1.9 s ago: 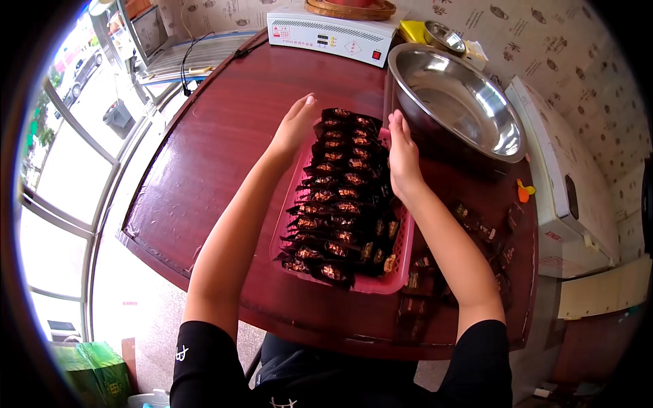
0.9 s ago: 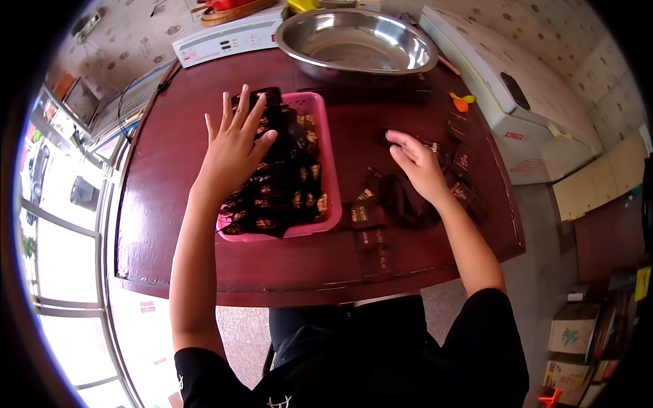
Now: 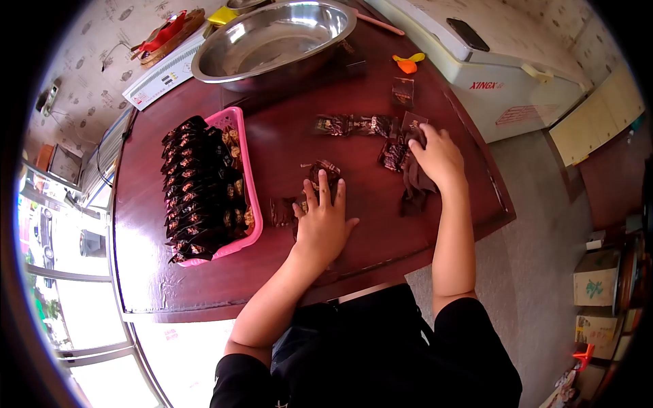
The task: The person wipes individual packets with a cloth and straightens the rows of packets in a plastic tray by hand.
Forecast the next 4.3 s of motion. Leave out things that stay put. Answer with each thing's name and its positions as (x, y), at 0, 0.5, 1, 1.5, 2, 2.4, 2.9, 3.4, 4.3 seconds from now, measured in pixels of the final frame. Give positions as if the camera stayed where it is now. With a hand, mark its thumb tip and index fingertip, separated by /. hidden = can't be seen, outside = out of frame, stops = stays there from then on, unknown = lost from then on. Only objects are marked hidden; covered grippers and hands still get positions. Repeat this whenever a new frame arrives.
dark brown cloth: (416, 182) (388, 188) (369, 166) (390, 156) (328, 190) (320, 188) (326, 202) (318, 190) (328, 196)
dark brown snack packet: (323, 175) (341, 177) (344, 180) (325, 177) (322, 175) (321, 181) (322, 170) (319, 170) (296, 169)
dark brown snack packet: (286, 211) (278, 187) (278, 164) stops
dark brown snack packet: (310, 242) (300, 226) (289, 208) (284, 209) (277, 209) (277, 209) (277, 209) hidden hidden
left hand: (354, 220)/(338, 181) (324, 233)/(331, 182) (349, 204)/(338, 169) (316, 174)/(327, 168) (291, 172)/(323, 164) (292, 170)/(325, 164) (291, 171)/(327, 174) (288, 170)/(322, 164) (267, 168)/(298, 147)
right hand: (412, 138)/(423, 130) (374, 162)/(375, 140) (366, 153)/(363, 121) (418, 119)/(417, 122) (321, 193)/(307, 182) (323, 185)/(318, 158) (323, 198)/(313, 189) (323, 194)/(312, 181) (325, 194)/(314, 187)

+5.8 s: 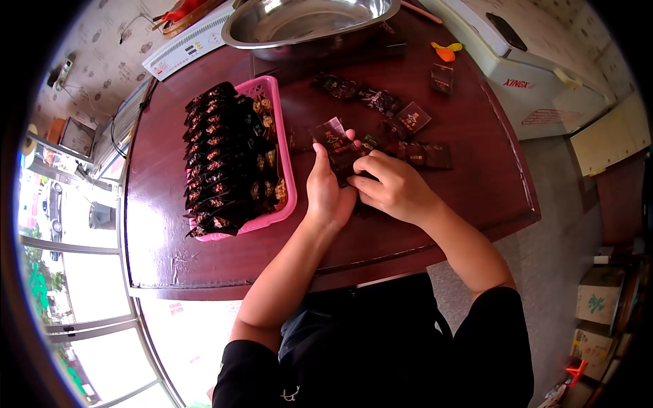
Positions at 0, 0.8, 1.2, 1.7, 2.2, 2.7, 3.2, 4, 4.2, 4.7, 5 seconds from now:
dark brown cloth: (369, 180) (365, 174) (383, 179) (381, 186) (369, 187) (403, 151) (389, 176) (373, 158) (378, 169) (370, 169) (385, 184)
dark brown snack packet: (337, 146) (338, 140) (345, 152) (348, 147) (355, 161) (366, 148) (363, 148) (354, 142) (349, 144) (352, 147) (361, 154)
left hand: (315, 145)/(348, 130) (320, 140)/(353, 138) (330, 140)/(348, 143) (337, 140)/(352, 150) (336, 146)/(363, 142) (355, 144)/(371, 132) (351, 147)/(360, 153) (334, 140)/(367, 129) (328, 138)/(359, 125) (323, 139)/(351, 137) (345, 140)/(364, 151)
right hand: (362, 190)/(355, 180) (361, 180)/(345, 166) (372, 177)/(368, 168) (367, 183)/(364, 180) (359, 178)/(357, 165) (411, 129)/(418, 119) (377, 158)/(378, 151) (375, 186)/(364, 177) (375, 184)/(363, 175) (371, 184)/(364, 174) (373, 176)/(366, 169)

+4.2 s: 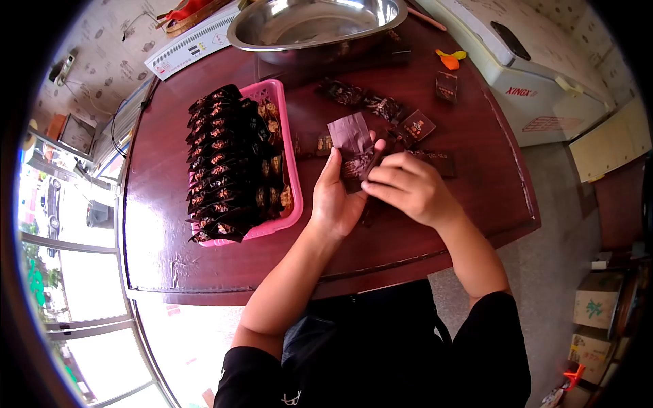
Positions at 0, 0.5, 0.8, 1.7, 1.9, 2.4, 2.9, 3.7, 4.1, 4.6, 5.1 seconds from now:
dark brown cloth: (386, 178) (379, 178) (393, 193) (401, 186) (388, 182) (374, 183) (381, 185) (383, 190) (382, 189) (437, 157) (363, 151)
dark brown snack packet: (354, 151) (357, 154) (366, 161) (370, 161) (371, 158) (370, 147) (291, 175) (240, 182) (241, 180) (254, 199) (254, 199)
dark brown snack packet: hidden hidden hidden hidden hidden hidden (352, 160) (352, 160) (352, 160) (375, 158) (380, 132)
left hand: (336, 146)/(367, 133) (331, 146)/(358, 145) (353, 148)/(371, 160) (362, 153)/(370, 157) (359, 152)/(367, 159) (356, 151)/(364, 161) (290, 181)/(271, 173) (253, 187)/(230, 159) (261, 186)/(240, 156) (379, 169)/(370, 144) (354, 144)/(378, 134)
right hand: (383, 193)/(371, 184) (379, 193)/(373, 184) (380, 185)/(375, 178) (400, 153)/(400, 144) (377, 191)/(370, 187) (368, 195)/(357, 190) (386, 162)/(384, 152) (382, 162)/(381, 153) (383, 163)/(382, 152) (465, 115)/(456, 103) (362, 185)/(356, 146)

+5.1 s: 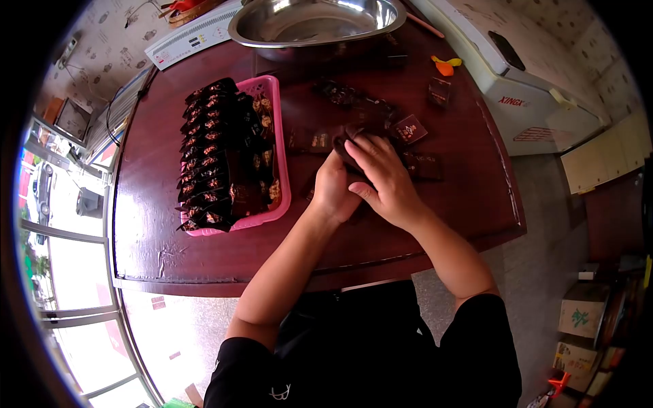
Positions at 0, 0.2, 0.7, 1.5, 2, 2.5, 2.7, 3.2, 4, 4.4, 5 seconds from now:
dark brown cloth: (352, 148) (359, 141) (417, 154) (382, 183) (379, 181) (376, 185) (379, 186) (393, 174) (376, 163) (390, 177) (386, 183)
dark brown snack packet: (370, 131) (373, 118) (376, 143) (368, 135) (358, 140) (368, 127) (370, 128) (371, 132) (355, 133) (374, 147) (361, 138)
left hand: (344, 142)/(368, 133) (358, 144)/(377, 131) (360, 139)/(388, 132) (353, 143)/(367, 134) (336, 135)/(351, 131) (340, 135)/(370, 131) (338, 131)/(369, 124) (371, 148)/(371, 129) (338, 134)/(351, 127) (359, 141)/(373, 144) (353, 137)/(362, 137)
right hand: (349, 181)/(346, 143) (363, 161)/(361, 127) (452, 124)/(438, 111) (375, 148)/(370, 139) (363, 162)/(371, 144) (377, 180)/(364, 171) (379, 175)/(368, 165) (389, 160)/(388, 133) (369, 177)/(369, 155) (377, 168)/(376, 152) (370, 186)/(371, 175)

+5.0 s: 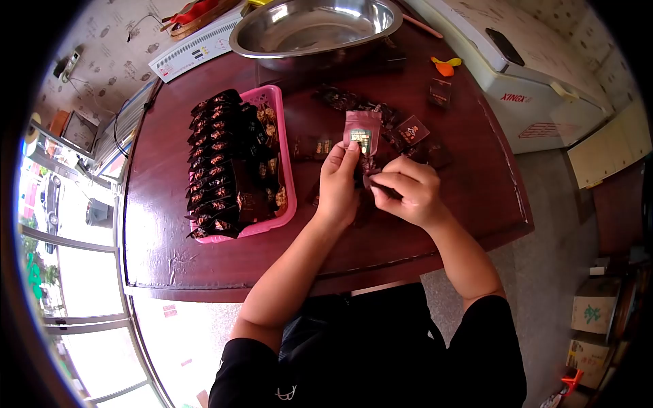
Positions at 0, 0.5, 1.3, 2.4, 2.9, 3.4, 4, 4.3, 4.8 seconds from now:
dark brown cloth: (388, 186) (400, 185) (382, 193) (365, 195) (345, 199) (340, 199) (315, 217) (311, 223) (311, 223)
dark brown snack packet: (250, 197) (250, 197) (250, 197) (250, 197) (250, 197) (250, 197) (250, 197) (249, 198) (258, 172)
dark brown snack packet: (362, 143) (367, 151) (371, 169) (344, 157) (237, 170) hidden hidden hidden hidden
left hand: (354, 143)/(363, 142) (380, 157)/(362, 140) (371, 171)/(376, 152) (333, 168)/(317, 147) (245, 171)/(240, 154) (268, 201)/(257, 172) (215, 181)/(236, 159) (219, 178)/(243, 162) (249, 172)/(255, 154)
right hand: (373, 189)/(372, 179) (396, 161)/(400, 157) (391, 165)/(388, 160) (379, 193)/(368, 185) (369, 194)/(355, 173) (366, 192)/(353, 173) (333, 203)/(334, 180) (271, 221)/(287, 204) (291, 183)/(306, 189)

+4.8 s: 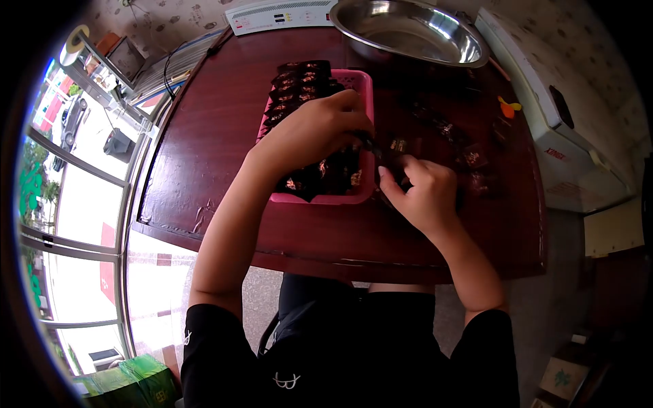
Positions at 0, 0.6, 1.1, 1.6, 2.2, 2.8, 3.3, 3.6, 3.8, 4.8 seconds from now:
dark brown cloth: (452, 199) (452, 199) (452, 199) (452, 199) (452, 199) (448, 206) (476, 204) (476, 204) (476, 204) (438, 172)
dark brown snack packet: (365, 146) (339, 165) hidden hidden hidden hidden hidden hidden hidden hidden
dark brown snack packet: (420, 110) (420, 110) (420, 110) (420, 110) (420, 110) (420, 110) (423, 121) (424, 128) (430, 146) hidden
dark brown snack packet: (450, 132) (450, 132) (450, 132) (450, 132) (450, 132) (450, 132) (455, 137) (453, 149) (462, 153) hidden
left hand: (353, 142)/(367, 129) (326, 146)/(349, 144) (337, 145)/(341, 135) unknown
right hand: (391, 167)/(403, 176) (343, 189)/(365, 191) (333, 196)/(355, 192) (322, 226)/(315, 205) (315, 217)/(295, 186) (472, 153)/(474, 167) (482, 165)/(487, 152) (499, 155)/(497, 146) (498, 159)/(497, 151) (440, 182)/(436, 158)

